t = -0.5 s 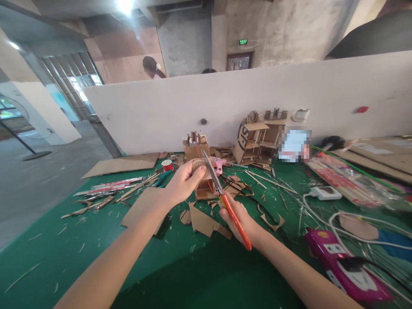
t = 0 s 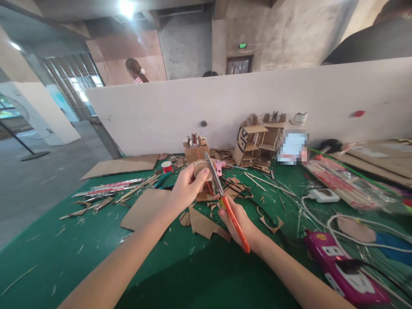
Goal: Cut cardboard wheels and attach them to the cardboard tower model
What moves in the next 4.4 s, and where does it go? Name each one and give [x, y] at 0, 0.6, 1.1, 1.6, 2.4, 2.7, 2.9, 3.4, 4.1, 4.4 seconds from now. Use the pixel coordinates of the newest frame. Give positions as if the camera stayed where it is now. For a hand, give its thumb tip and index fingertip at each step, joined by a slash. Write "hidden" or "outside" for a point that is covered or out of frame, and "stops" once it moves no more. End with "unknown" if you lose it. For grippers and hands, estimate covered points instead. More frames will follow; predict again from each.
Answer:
left hand: [208, 168]/[206, 176] [210, 171]/[207, 185] [206, 168]/[203, 178] [207, 167]/[202, 174] stops

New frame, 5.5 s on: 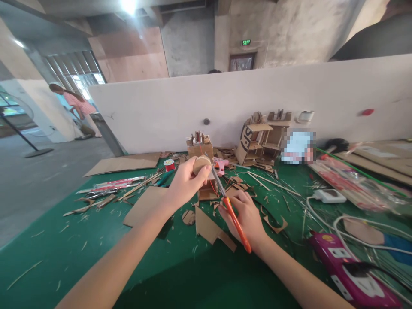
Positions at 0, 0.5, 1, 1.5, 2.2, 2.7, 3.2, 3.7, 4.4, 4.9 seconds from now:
right hand: [221, 207]/[224, 210] [224, 210]/[223, 207] [223, 212]/[220, 201] [221, 209]/[225, 212] [219, 207]/[220, 204] [220, 205]/[224, 211] [221, 205]/[225, 210] [221, 213]/[223, 209] [218, 213]/[219, 195] [221, 208]/[219, 196]

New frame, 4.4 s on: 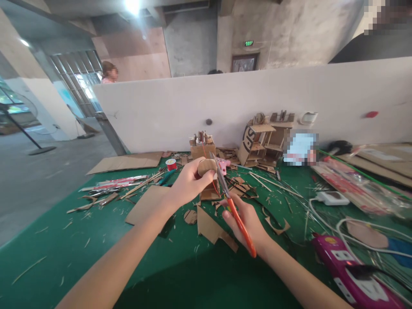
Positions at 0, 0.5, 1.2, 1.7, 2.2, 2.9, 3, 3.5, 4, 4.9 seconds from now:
right hand: [221, 213]/[222, 195] [224, 208]/[222, 196] [225, 208]/[223, 196] [224, 204]/[223, 198] [221, 205]/[221, 199] [221, 203]/[226, 206] [221, 204]/[224, 205] [221, 209]/[222, 201] [222, 211]/[222, 204] [220, 209]/[223, 208]

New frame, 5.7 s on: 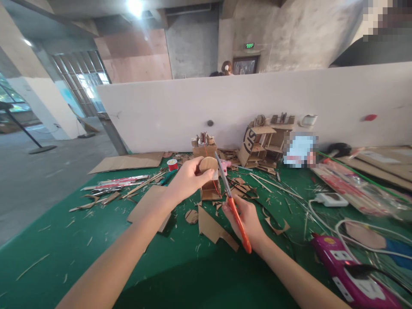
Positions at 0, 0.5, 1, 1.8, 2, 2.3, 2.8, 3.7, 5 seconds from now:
orange-handled scissors: [230, 198] [242, 192] [234, 196] [232, 197] [232, 197] [233, 197] [230, 197] [239, 192] [250, 193]
round cardboard wheel: [209, 166] [208, 161] [211, 161] [211, 163] [211, 163] [211, 162] [209, 160] [193, 211] [230, 196]
round cardboard wheel: [192, 217] [192, 217] [192, 217] [192, 217] [192, 217] [192, 217] [192, 217] [192, 217] [236, 194]
left hand: [214, 170]/[212, 172] [214, 166]/[210, 166] [215, 167]/[214, 161] [214, 168]/[215, 167] [215, 169]/[215, 168] [215, 169]/[215, 169] [212, 166]/[212, 160] [195, 219]/[198, 210] [230, 204]/[231, 193]
right hand: [222, 207]/[227, 210] [235, 198]/[236, 211] [230, 209]/[225, 206] [227, 205]/[228, 212] [226, 204]/[226, 211] [225, 203]/[225, 208] [222, 205]/[231, 213] [230, 197]/[232, 206] [229, 199]/[234, 199]

